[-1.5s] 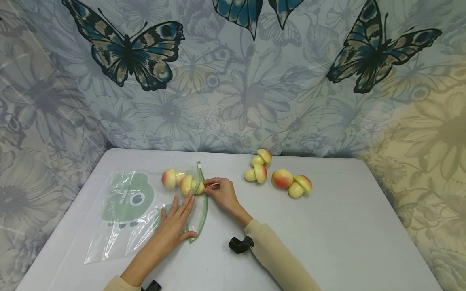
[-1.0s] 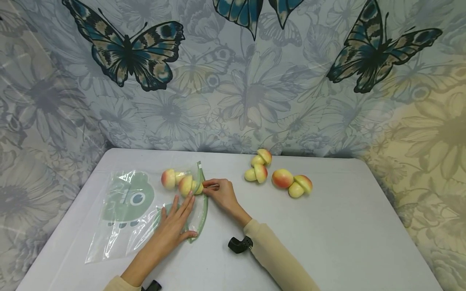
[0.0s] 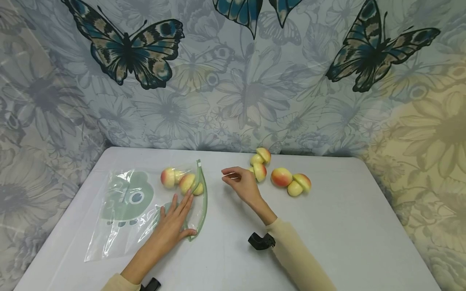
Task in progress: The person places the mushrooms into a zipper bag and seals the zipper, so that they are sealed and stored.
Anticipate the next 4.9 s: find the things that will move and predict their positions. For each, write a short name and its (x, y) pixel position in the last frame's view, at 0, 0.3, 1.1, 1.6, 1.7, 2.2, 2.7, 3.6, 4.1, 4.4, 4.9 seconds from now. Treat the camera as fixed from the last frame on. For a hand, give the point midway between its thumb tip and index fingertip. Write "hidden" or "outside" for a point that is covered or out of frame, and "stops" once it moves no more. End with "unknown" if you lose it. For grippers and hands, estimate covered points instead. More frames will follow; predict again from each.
yellow and red toy mushroom: (299, 184) (299, 184) (299, 184) (301, 187) (301, 187) (300, 187) (299, 188) (308, 182) (301, 176) (286, 175) (264, 176)
right hand: (228, 176) (243, 171) (301, 174) (306, 185) (306, 186) (310, 188) (309, 189) (319, 184) (312, 178) (297, 177) (274, 178)

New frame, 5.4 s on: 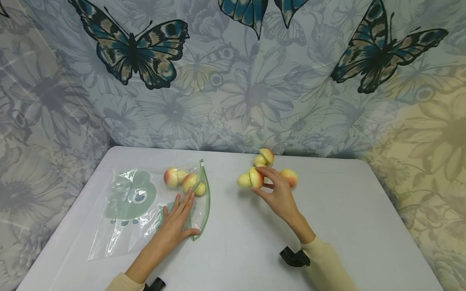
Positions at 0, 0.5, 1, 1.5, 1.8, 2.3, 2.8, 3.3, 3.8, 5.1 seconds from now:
yellow and red toy mushroom: (250, 179) (230, 181) (219, 182) (214, 185) (213, 185) (211, 185) (209, 187) (207, 188) (204, 187) (198, 185)
right hand: (260, 180) (239, 181) (227, 181) (223, 184) (221, 184) (218, 183) (213, 185) (219, 187) (217, 184) (213, 184)

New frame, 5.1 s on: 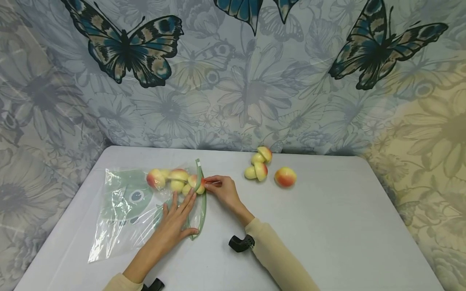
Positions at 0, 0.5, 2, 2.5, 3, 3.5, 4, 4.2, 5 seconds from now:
yellow and red toy mushroom: (194, 185) (191, 185) (185, 188) stops
right hand: (210, 183) (208, 184) (226, 172) (250, 161) (280, 163) (290, 174) (289, 177) (290, 178) (299, 171)

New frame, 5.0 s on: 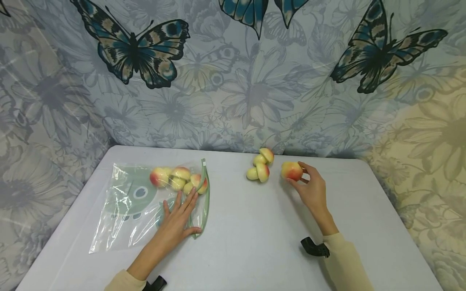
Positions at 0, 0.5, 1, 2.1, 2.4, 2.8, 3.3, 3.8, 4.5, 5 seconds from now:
yellow and red toy mushroom: (292, 171) (286, 167) (260, 172) (223, 184) (218, 184) (212, 186) (208, 187) (206, 188) (201, 187) (197, 187)
right hand: (301, 172) (297, 167) (271, 172) (235, 181) (229, 181) (221, 182) (218, 182) (219, 184) (216, 185) (213, 186)

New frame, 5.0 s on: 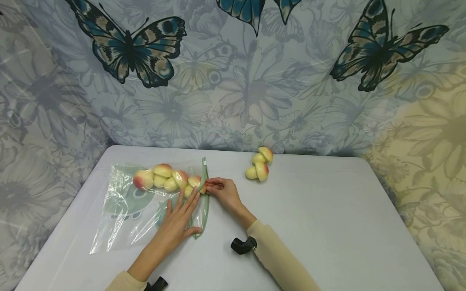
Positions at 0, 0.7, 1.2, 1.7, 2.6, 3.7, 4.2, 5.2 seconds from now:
yellow and red toy mushroom: (258, 171) (258, 171) (258, 171) (258, 171) (257, 172) (256, 170) (244, 174) (222, 183)
right hand: (211, 186) (220, 183) (240, 170) (256, 166) (268, 169) (265, 169) (255, 172) (232, 181)

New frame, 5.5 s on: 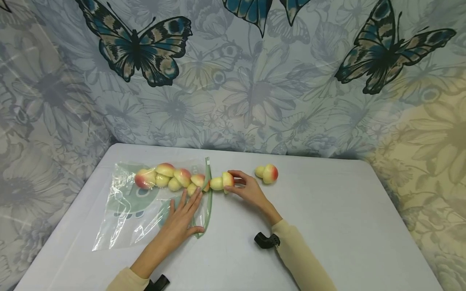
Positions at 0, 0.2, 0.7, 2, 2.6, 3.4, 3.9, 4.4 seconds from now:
yellow and red toy mushroom: (223, 183) (221, 183) (217, 182) (210, 185) (204, 183) (197, 184) stops
right hand: (233, 181) (231, 180) (226, 181) (222, 183) (220, 183) (214, 186) (223, 181) (243, 169)

